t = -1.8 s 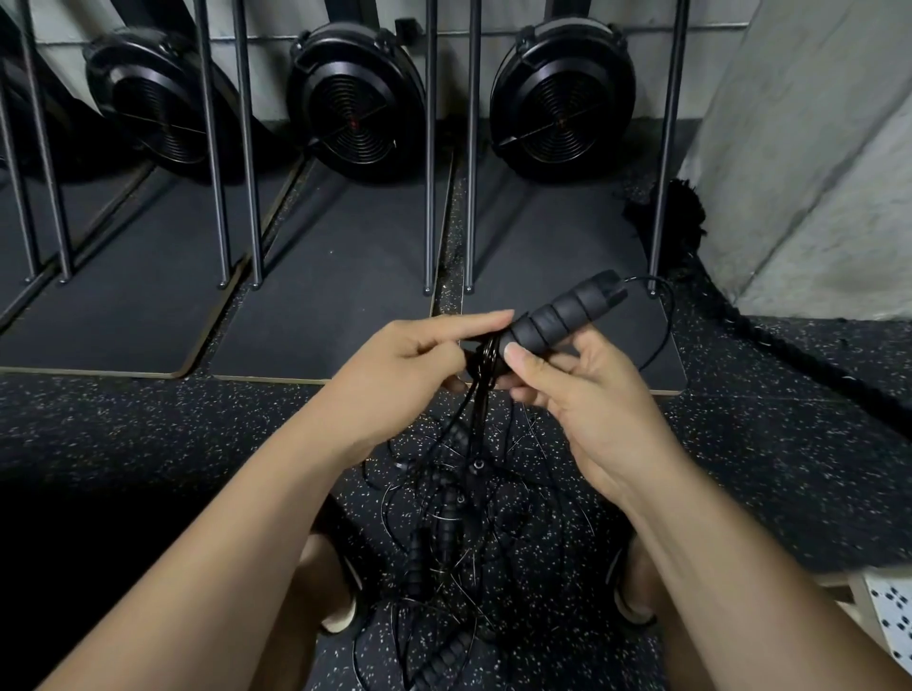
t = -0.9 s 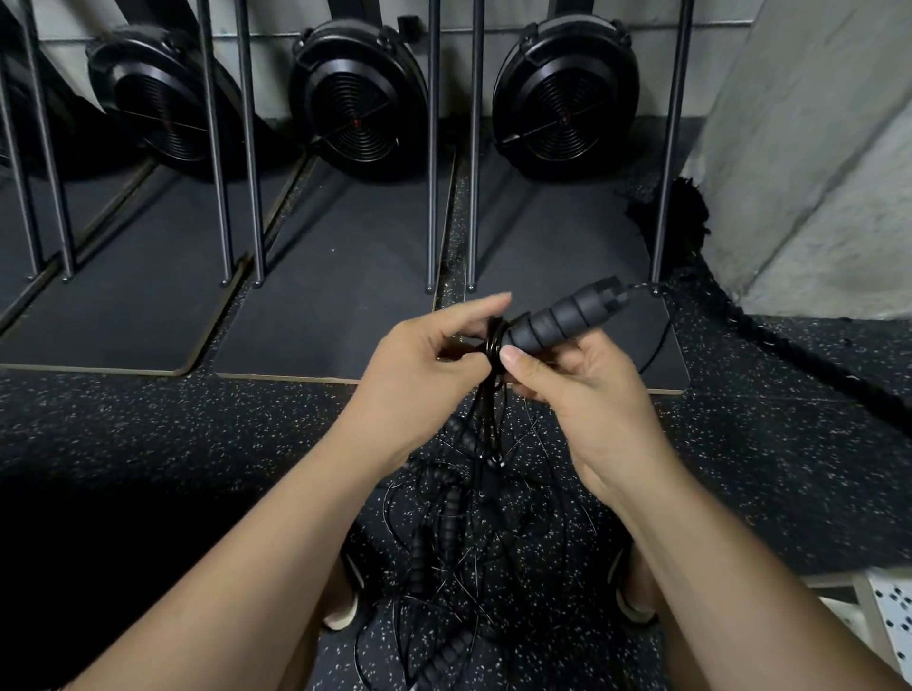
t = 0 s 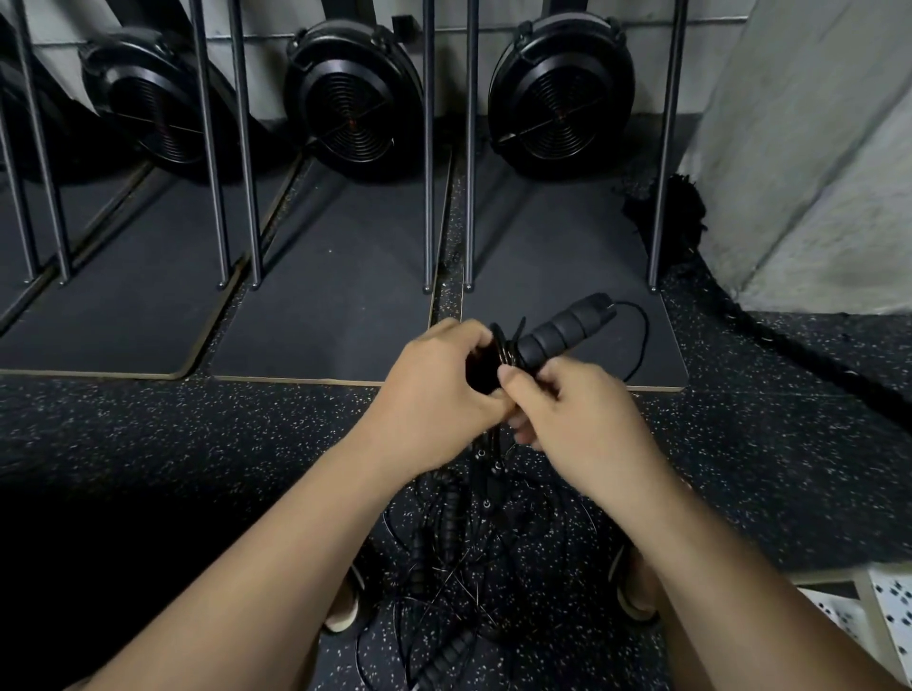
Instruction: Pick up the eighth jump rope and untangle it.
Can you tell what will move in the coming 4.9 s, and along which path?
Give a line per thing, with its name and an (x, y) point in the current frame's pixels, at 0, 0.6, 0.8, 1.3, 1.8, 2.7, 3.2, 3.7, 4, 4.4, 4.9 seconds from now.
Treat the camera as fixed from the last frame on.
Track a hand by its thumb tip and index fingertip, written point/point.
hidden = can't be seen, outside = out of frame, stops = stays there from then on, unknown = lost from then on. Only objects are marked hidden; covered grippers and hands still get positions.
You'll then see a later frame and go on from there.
black jump rope with foam handles: (530, 349) (513, 358) (514, 367) (498, 403) (503, 408) (458, 298) (458, 281) (476, 293) (455, 321) (461, 320) (428, 285)
left hand: (509, 386)/(498, 363) (496, 371)/(508, 359) (484, 375)/(501, 358) (488, 436)/(471, 401) (510, 405)/(482, 431) (449, 310)/(441, 334) (459, 305)/(466, 286) (471, 316)/(494, 298) (475, 364)/(483, 320) (526, 363)/(501, 359) (487, 320)/(464, 333)
right hand: (504, 363)/(521, 406) (536, 352)/(577, 393) (554, 347)/(588, 391) (522, 374)/(555, 398) (540, 379)/(572, 406) (540, 401)/(550, 432) (518, 421)/(512, 368) (484, 347)/(500, 371) (532, 295)/(531, 335) (507, 276)/(511, 329) (476, 326)/(498, 326)

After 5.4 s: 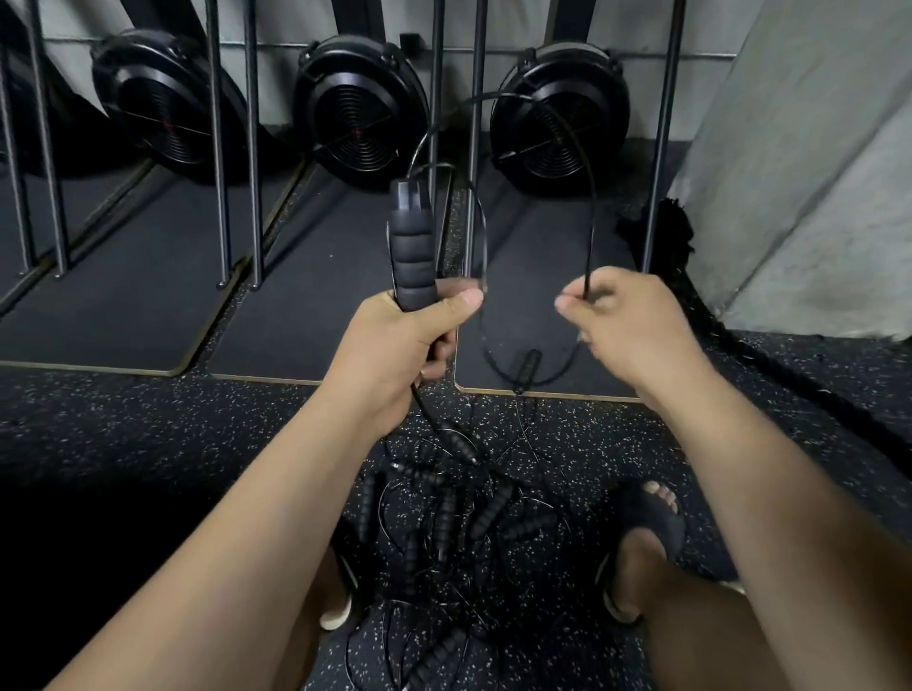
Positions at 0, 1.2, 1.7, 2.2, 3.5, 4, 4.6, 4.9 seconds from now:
black jump rope with foam handles: (416, 282) (579, 371) (504, 403) (547, 371) (530, 380) (586, 355) (608, 370) (533, 393)
left hand: (476, 301)/(472, 296) (541, 399)/(539, 415) (470, 289)/(477, 317) (452, 280)/(473, 331) (429, 284)/(453, 298) (499, 370)/(533, 373) (520, 386)/(518, 401) (493, 336)/(493, 354)
right hand: (558, 294)/(562, 294) (572, 347)/(582, 337) (468, 430)/(460, 427) (497, 395)/(498, 391) (491, 405)/(505, 399) (535, 325)/(550, 317) (555, 346)/(558, 332) (490, 411)/(490, 402)

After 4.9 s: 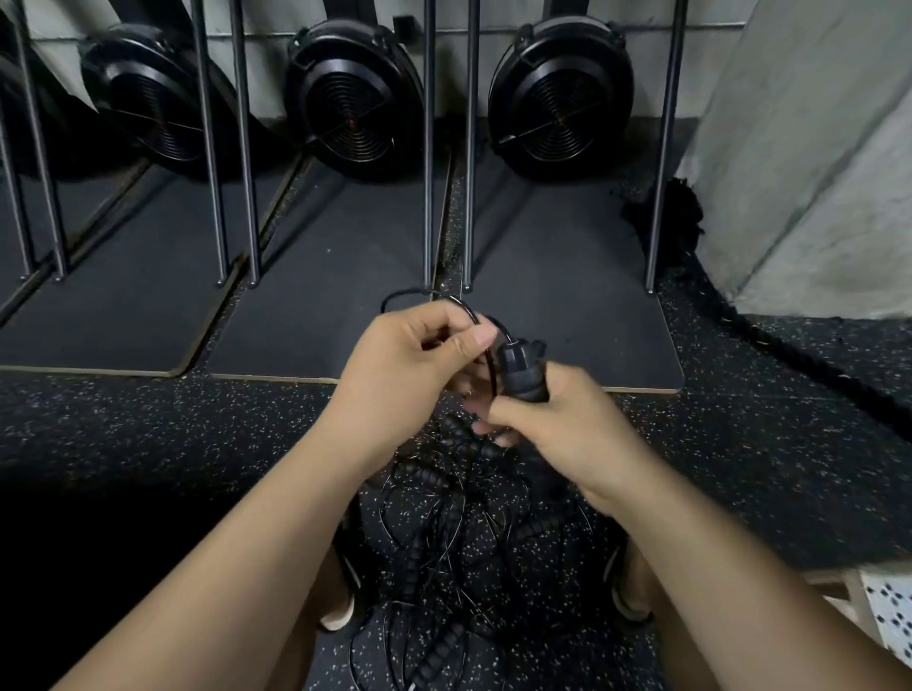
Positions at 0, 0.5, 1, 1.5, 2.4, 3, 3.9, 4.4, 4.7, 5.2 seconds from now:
black jump rope with foam handles: (524, 392) (572, 383) (651, 354) (520, 401) (656, 348) (528, 413) (640, 358) (529, 409) (545, 388) (652, 348)
left hand: (479, 332)/(480, 351) (465, 346)/(498, 366) (536, 448)/(531, 458) (441, 316)/(446, 341) (560, 468)/(548, 489) (449, 304)/(471, 329) (549, 437)/(544, 462) (461, 316)/(482, 337) (428, 302)/(453, 326) (553, 476)/(573, 481)
right hand: (479, 412)/(479, 402) (512, 366)/(518, 363) (609, 298)/(614, 291) (481, 432)/(480, 415) (620, 288)/(624, 285) (486, 456)/(486, 440) (592, 314)/(585, 302) (496, 447)/(487, 431) (492, 421)/(497, 404) (611, 295)/(612, 281)

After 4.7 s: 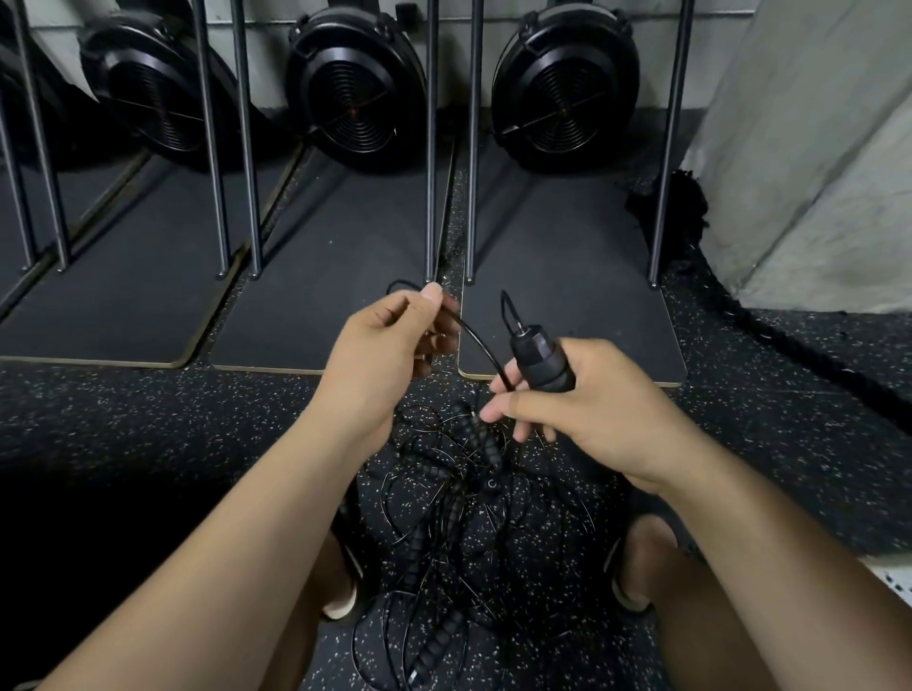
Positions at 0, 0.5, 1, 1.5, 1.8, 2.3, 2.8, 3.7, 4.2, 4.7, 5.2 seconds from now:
black jump rope with foam handles: (550, 378) (659, 339) (593, 389) (541, 382) (557, 395) (570, 401) (532, 366) (508, 340) (501, 348) (518, 318) (627, 323)
left hand: (433, 291)/(458, 316) (557, 466)/(576, 471) (538, 390)/(553, 407) (439, 299)/(461, 308) (479, 311)/(503, 359) (556, 390)/(551, 386) (515, 330)/(501, 327) (481, 299)/(486, 307) (448, 281)/(471, 318) (507, 365)/(504, 406) (582, 416)/(531, 467)
right hand: (497, 411)/(502, 394) (618, 284)/(619, 270) (549, 380)/(533, 375) (497, 415)/(503, 399) (519, 372)/(520, 365) (576, 314)/(571, 328) (553, 316)/(554, 296) (484, 374)/(522, 269) (518, 401)/(475, 344) (510, 367)/(506, 319) (615, 401)/(611, 289)

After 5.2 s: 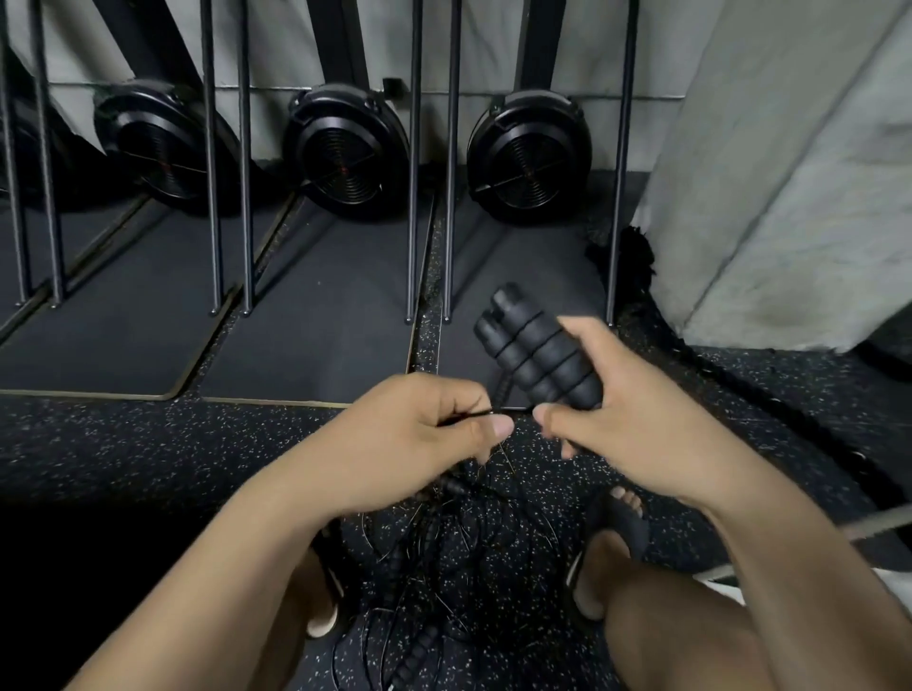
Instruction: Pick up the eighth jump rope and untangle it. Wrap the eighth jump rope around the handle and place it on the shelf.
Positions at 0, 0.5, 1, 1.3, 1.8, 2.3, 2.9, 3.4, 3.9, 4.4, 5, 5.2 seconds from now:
black jump rope with foam handles: (542, 359) outside hidden hidden hidden hidden hidden hidden hidden hidden hidden hidden
right hand: (539, 415)/(535, 335) outside unknown

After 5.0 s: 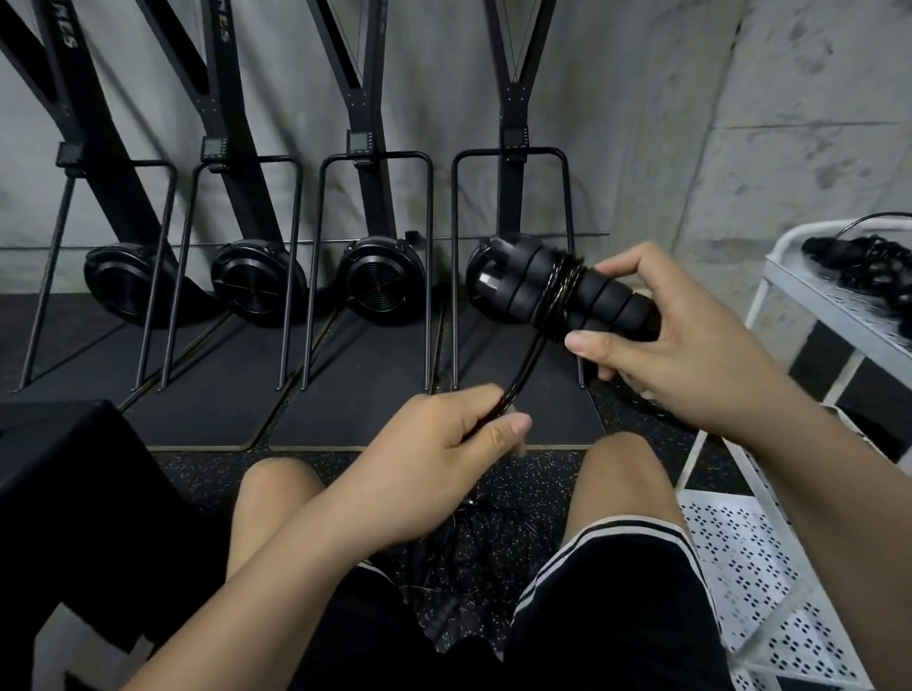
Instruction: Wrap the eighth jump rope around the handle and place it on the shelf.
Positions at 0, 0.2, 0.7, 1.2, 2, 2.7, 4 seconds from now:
black jump rope with foam handles: (561, 295) (544, 364) (529, 445) (572, 256) (526, 515) (519, 309) (584, 280)
left hand: (523, 417)/(511, 454) (502, 398)/(499, 433) (462, 371)/(457, 388) (519, 389)/(531, 420) (509, 418)/(502, 411) (493, 356)/(496, 389) (502, 367)/(542, 362)
right hand: (577, 341)/(596, 291) (561, 408)/(568, 356) (596, 492)/(555, 404) (589, 307)/(607, 257) (590, 552)/(556, 481) (522, 367)/(557, 333) (546, 309)/(568, 269)

